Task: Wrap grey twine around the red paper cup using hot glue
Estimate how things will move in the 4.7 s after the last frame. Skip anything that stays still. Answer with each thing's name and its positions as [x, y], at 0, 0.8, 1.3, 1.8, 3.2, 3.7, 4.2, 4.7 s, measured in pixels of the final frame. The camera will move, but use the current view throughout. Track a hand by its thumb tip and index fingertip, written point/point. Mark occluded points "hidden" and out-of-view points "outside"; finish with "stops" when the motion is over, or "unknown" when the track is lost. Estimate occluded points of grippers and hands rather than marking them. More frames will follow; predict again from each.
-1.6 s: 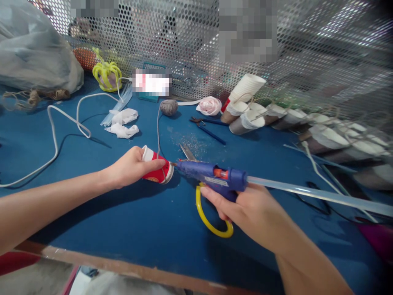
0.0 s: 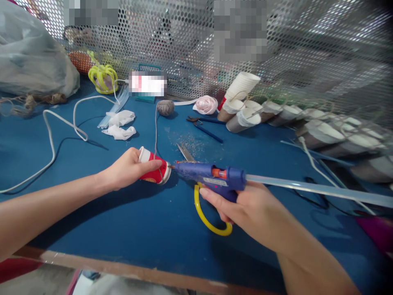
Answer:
red paper cup: [155, 168] [155, 168] [155, 167] [155, 168] [161, 174] [160, 175] stops
blue hot glue gun: [212, 176] [210, 172] [213, 186] [212, 188] [221, 143] stops
grey twine: [156, 138] [156, 138] [156, 138] [156, 138] [156, 138] [190, 129] [183, 132] [179, 137]
left hand: [164, 163]/[155, 175] [165, 163]/[157, 175] [164, 162]/[159, 174] [164, 162]/[157, 175] [169, 179]/[164, 192] [171, 171]/[162, 181] [170, 173]/[165, 182] [171, 179]/[160, 191]
right hand: [203, 190]/[233, 221] [199, 184]/[222, 208] [204, 198]/[212, 214] [204, 199]/[207, 206] unknown

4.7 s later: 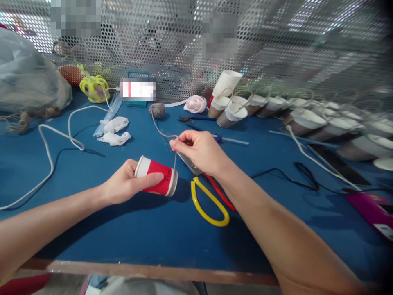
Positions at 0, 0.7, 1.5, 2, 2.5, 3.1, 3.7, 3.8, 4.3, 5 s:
red paper cup: [157, 177] [156, 176] [154, 173] [152, 172] [152, 171] [153, 163] [156, 170] [158, 173] [161, 181] [153, 163]
grey twine: [171, 138] [166, 144] [163, 145] [161, 145] [160, 147] [152, 138] [154, 132] stops
left hand: [165, 177]/[157, 190] [160, 179]/[150, 194] [160, 174]/[149, 190] [159, 165]/[157, 173] [160, 164]/[159, 171] [162, 169]/[166, 172] [164, 165]/[163, 172] [166, 171]/[163, 178] [171, 177]/[164, 192] [161, 158]/[163, 169]
right hand: [169, 141]/[175, 149] [164, 149]/[170, 157] [161, 153]/[170, 160] [161, 153]/[168, 160] [158, 153]/[165, 161] [170, 167]/[175, 168] [181, 164]/[173, 156] [181, 163]/[166, 159] [176, 166]/[155, 167] [212, 143]/[213, 141]

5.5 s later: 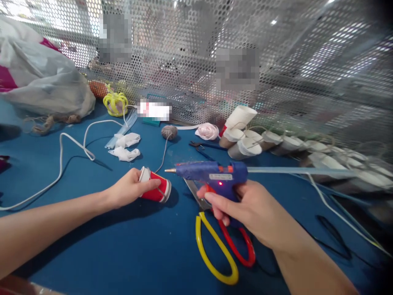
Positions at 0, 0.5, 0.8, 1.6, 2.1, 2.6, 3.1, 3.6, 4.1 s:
blue hot glue gun: [214, 175] [212, 199] [209, 201] [209, 205] [211, 199] [208, 191] [209, 195] [210, 201] [204, 188]
left hand: [163, 184]/[157, 193] [162, 178]/[164, 186] [162, 177]/[164, 186] [162, 177]/[161, 189] [163, 178]/[161, 191] [163, 180]/[158, 194] [163, 180]/[160, 194] [163, 180]/[163, 191] [162, 181]/[160, 193]
right hand: [202, 192]/[200, 192] [210, 204]/[198, 208] [208, 202]/[198, 211] [207, 204]/[199, 216] [217, 207]/[195, 206] [214, 200]/[193, 198] [205, 199]/[195, 203] [213, 208]/[197, 209] [207, 198]/[194, 197]

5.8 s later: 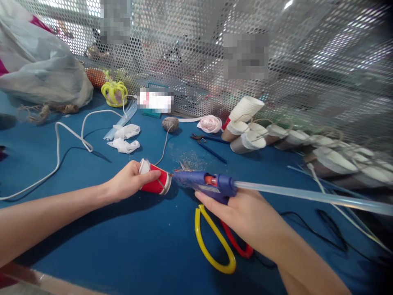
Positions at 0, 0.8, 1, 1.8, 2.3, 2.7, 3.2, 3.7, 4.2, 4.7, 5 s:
red paper cup: [155, 179] [156, 176] [159, 180] [160, 188] [161, 194] [161, 195] [161, 196] [161, 193] [159, 186] stops
blue hot glue gun: [207, 183] [217, 161] [211, 162] hidden hidden hidden [223, 170] stops
grey twine: [165, 147] [165, 147] [165, 147] [194, 149] [190, 152] [183, 152] [176, 156] [174, 154] [173, 150] stops
left hand: [163, 173]/[160, 186] [161, 180]/[152, 196] [163, 188]/[162, 199] [169, 186]/[159, 198] [167, 201]/[159, 210] [165, 203]/[155, 214] [162, 209]/[147, 219] [163, 205]/[157, 216] [164, 191]/[160, 201] [166, 190]/[166, 198] [165, 188]/[166, 199]
right hand: [201, 190]/[199, 194] [216, 161]/[216, 167] [207, 161]/[211, 171] [197, 142]/[193, 149] [192, 141]/[194, 153] [187, 147]/[189, 159] [176, 156]/[179, 167] [171, 162]/[173, 172] stops

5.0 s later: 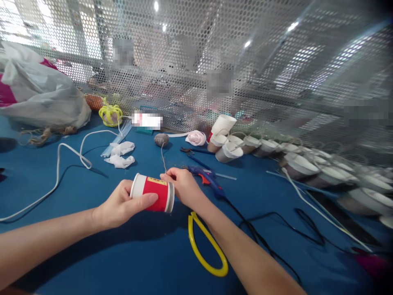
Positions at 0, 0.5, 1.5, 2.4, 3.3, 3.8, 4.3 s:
red paper cup: [153, 193] [151, 189] [147, 185] [154, 195] [153, 196] [151, 194] [151, 194]
blue hot glue gun: [206, 175] [206, 175] [206, 175] [206, 175] [206, 175] [206, 164] [207, 201]
left hand: [158, 194]/[159, 205] [158, 190]/[156, 201] [153, 174]/[154, 181] [162, 182]/[163, 190] [164, 194]/[162, 197] [161, 193]/[155, 200] [160, 190]/[154, 199]
right hand: [162, 175]/[168, 184] [161, 175]/[165, 184] [169, 175]/[171, 179] [173, 199]/[176, 208] [208, 171]/[202, 167] [209, 177]/[210, 168] [196, 214]/[201, 223]

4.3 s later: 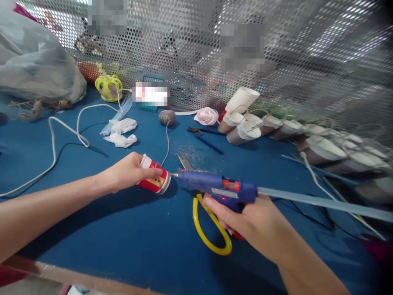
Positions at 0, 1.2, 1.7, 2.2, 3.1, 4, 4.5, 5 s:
blue hot glue gun: [221, 187] [208, 205] [211, 195] [209, 188] [211, 187] [212, 192] [211, 206] [207, 209]
right hand: [204, 198]/[208, 207] [202, 207]/[203, 212] [201, 201]/[204, 204] [207, 190]/[200, 197] [212, 197]/[195, 194] [216, 201]/[196, 202] [201, 209]/[208, 218] [198, 213]/[201, 216]

